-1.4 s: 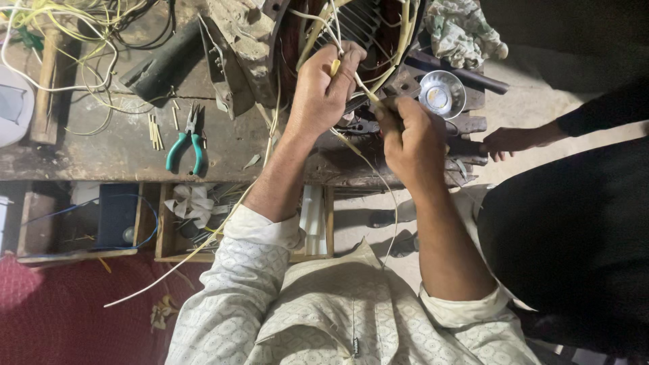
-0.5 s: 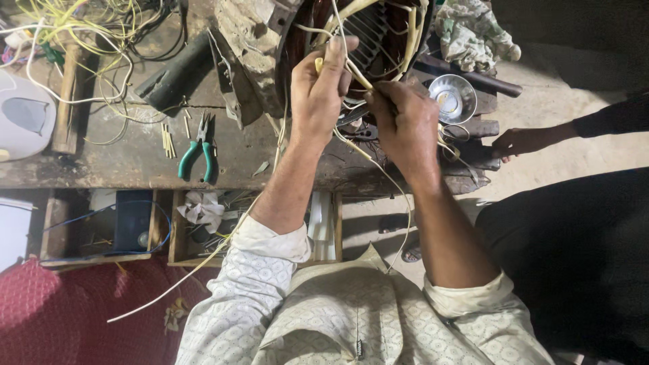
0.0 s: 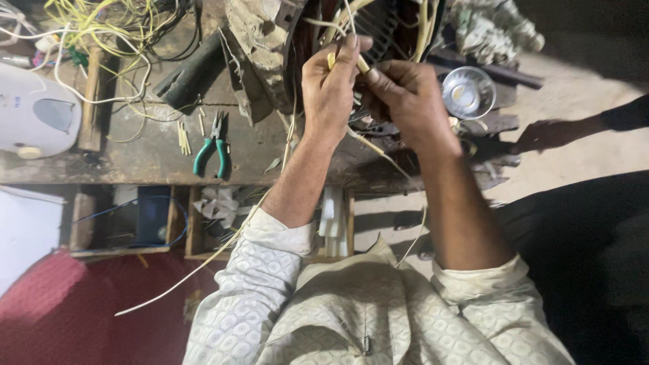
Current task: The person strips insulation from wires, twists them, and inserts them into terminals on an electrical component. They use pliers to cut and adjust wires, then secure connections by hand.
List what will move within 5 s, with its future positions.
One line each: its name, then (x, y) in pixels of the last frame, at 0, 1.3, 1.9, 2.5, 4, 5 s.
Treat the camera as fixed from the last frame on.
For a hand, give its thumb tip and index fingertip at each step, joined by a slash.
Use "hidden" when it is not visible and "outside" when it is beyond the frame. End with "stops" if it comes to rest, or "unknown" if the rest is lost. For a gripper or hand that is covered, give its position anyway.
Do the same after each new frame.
white motor lead wire: (357, 56) (368, 116) (374, 114) (383, 116) (392, 116) (431, 153)
yellow insulation sleeve: (363, 65) (348, 72) (351, 65) (359, 79) hidden hidden
yellow insulation sleeve: (332, 61) (314, 83) (323, 77) (318, 68) (328, 77) hidden
left hand: (349, 39)/(368, 44) (354, 72)/(349, 77) (365, 64)/(360, 76) (355, 54)/(358, 58) (360, 58)/(369, 71) (349, 213)/(357, 215)
right hand: (365, 74)/(360, 84) (391, 140)/(388, 135) (396, 140)/(396, 136) (405, 138)/(403, 132) (405, 132)/(403, 128) (474, 189)/(477, 187)

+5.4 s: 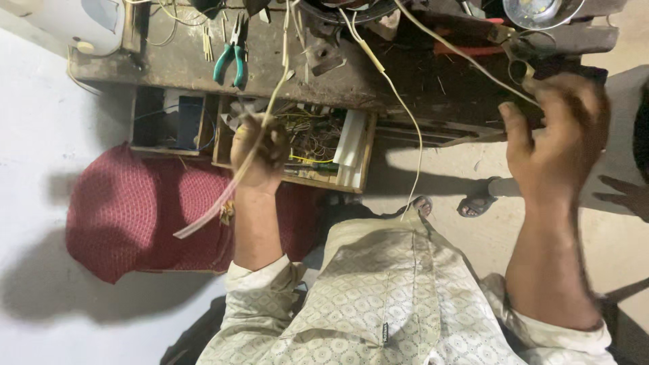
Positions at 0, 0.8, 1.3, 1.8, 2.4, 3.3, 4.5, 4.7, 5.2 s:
white motor lead wire: (461, 56) (479, 70) stops
white motor lead wire: (259, 142) (329, 127) (363, 111) (387, 119) (379, 119) (404, 143) (395, 94) (369, 71) (351, 74)
yellow insulation sleeve: hidden (269, 48) (289, 55) (311, 53) (404, 134) (479, 202) (416, 103) (375, 69) (302, 34)
left hand: (247, 119)/(274, 128) (312, 37)/(327, 61) (318, 42)/(333, 63) (321, 39)/(334, 57) (383, 120)/(416, 111) (426, 125)/(444, 141) (390, 55)/(428, 77) (360, 62)/(394, 60) (319, 40)/(329, 46)
right hand: (509, 111)/(530, 102) (304, 146)/(312, 131) (410, 166)/(409, 162) (444, 182)/(442, 177) (424, 155)/(428, 147) (481, 224)/(479, 222) (434, 135)/(435, 119) (393, 99)/(400, 91) (349, 72)/(350, 66)

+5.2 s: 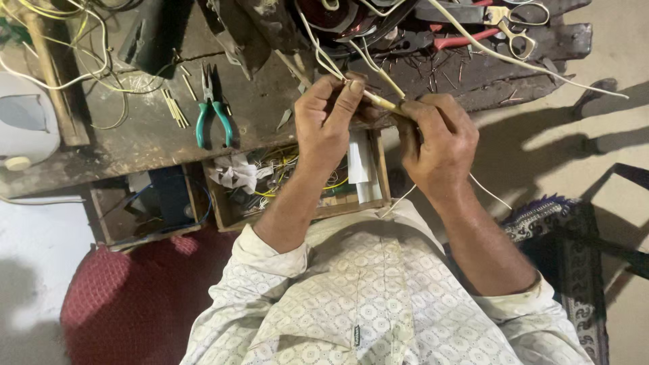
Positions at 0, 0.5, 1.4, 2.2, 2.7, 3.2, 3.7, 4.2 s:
white motor lead wire: (406, 115) (400, 115) (368, 86) (382, 126) (404, 135) (394, 145) (308, 188) (323, 191)
white lead wire with thin sleeve: (390, 83) (390, 83) (390, 83) (390, 83) (390, 83) (431, 131) (454, 81) (448, 115)
yellow insulation sleeve: (385, 103) (368, 96) (323, 46) (338, 81) (343, 110) stops
left hand: (357, 87)/(364, 88) (358, 89)/(361, 90) (322, 64)/(342, 61) (354, 115)/(358, 96) (418, 185)/(421, 160) (425, 213)/(417, 191) (294, 262)/(290, 256) (304, 266)/(300, 251)
right hand: (398, 111)/(406, 107) (397, 115)/(403, 108) (357, 79)/(362, 72) (401, 179)/(401, 159) (434, 221)/(427, 208) (430, 228)/(418, 221) (454, 150)/(454, 122) (393, 169)/(379, 142)

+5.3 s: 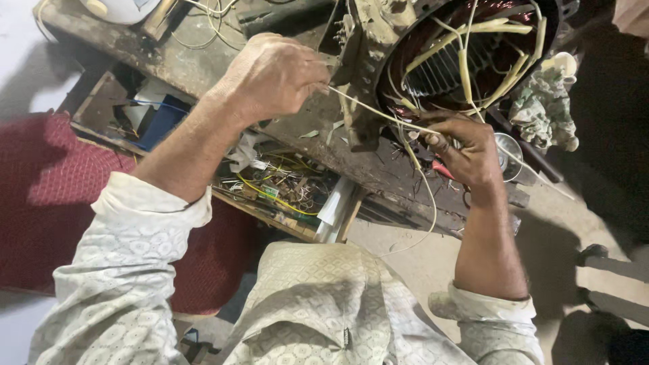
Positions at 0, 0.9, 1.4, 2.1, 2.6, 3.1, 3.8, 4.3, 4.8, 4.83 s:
white motor lead wire: (365, 106) (366, 111) (403, 138) (367, 117) (377, 119) (382, 117) (386, 118) (400, 117) (401, 110) (400, 109)
yellow insulation sleeve: (431, 132) (411, 115) stops
left hand: (321, 78)/(319, 82) (353, 94)/(338, 85) (330, 61)/(325, 43) (344, 79)/(343, 55) (343, 80)/(340, 53) (339, 75)/(337, 50) (323, 93)/(320, 65) (315, 44)/(315, 22) (314, 65)/(316, 49) (314, 68)/(315, 52)
right hand: (427, 136)/(425, 133) (383, 146)/(386, 150) (412, 154)/(410, 162) (353, 140)/(359, 146) (376, 138)/(380, 121) (386, 145)/(384, 124) (391, 134)/(390, 125) (405, 135)/(403, 128) (405, 125)/(405, 117) (404, 124)/(404, 116)

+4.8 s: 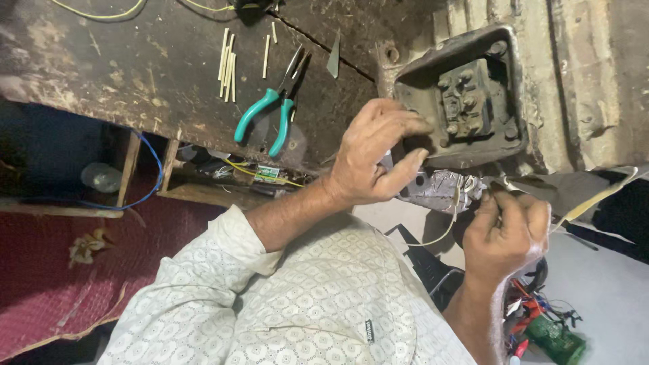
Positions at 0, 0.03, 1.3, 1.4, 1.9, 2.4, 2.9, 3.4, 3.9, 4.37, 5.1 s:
white motor lead wire: (491, 186) (490, 186) hidden hidden hidden (502, 191) (498, 179) (494, 213) (491, 190) (494, 206) (493, 195)
left hand: (421, 153)/(425, 124) (421, 159)/(424, 130) (407, 162)/(422, 147) (406, 161)/(423, 146) (419, 173)/(422, 149) (416, 170)/(437, 132) (413, 168)/(429, 125) (434, 127)/(429, 108) (438, 128)/(439, 102) (432, 119)/(461, 91) (414, 123)/(453, 68)
right hand: (490, 203)/(495, 198) (490, 203)/(496, 198) (491, 188)/(495, 199) (493, 195)/(497, 213) (507, 197)/(512, 204) (504, 206)/(517, 216) (504, 191)/(511, 199) (482, 215)/(498, 215) (494, 195)/(495, 195) (491, 222)/(505, 219) (503, 213)/(513, 211)

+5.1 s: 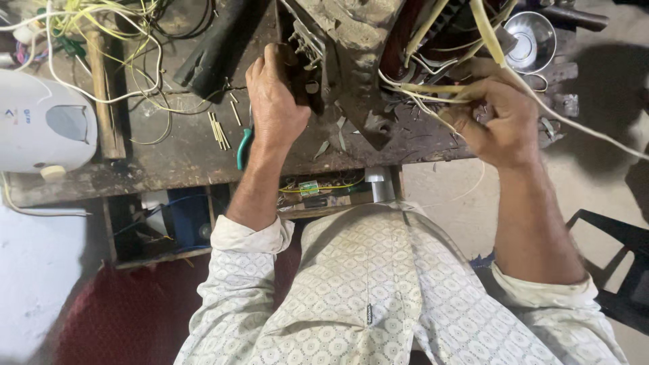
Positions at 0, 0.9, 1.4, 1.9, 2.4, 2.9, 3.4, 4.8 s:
white motor lead wire: (421, 96) (292, 80) (267, 91) (263, 88) (269, 84) stops
yellow insulation sleeve: (434, 89) (422, 86) (403, 84) (404, 83) (411, 75) (402, 63) stops
left hand: (309, 89)/(278, 41) (253, 109)/(244, 83) (220, 116)/(208, 107) (237, 129)/(219, 119) (404, 132)/(403, 101) (418, 125)/(411, 98) (402, 111)/(394, 97) (402, 91)/(378, 91)
right hand: (436, 106)/(450, 98) (418, 90)/(417, 85) (402, 85)/(408, 89) (399, 92)/(413, 75) (417, 77)/(420, 76) (414, 68)/(416, 70) (413, 51)/(407, 69) (418, 53)/(403, 52)

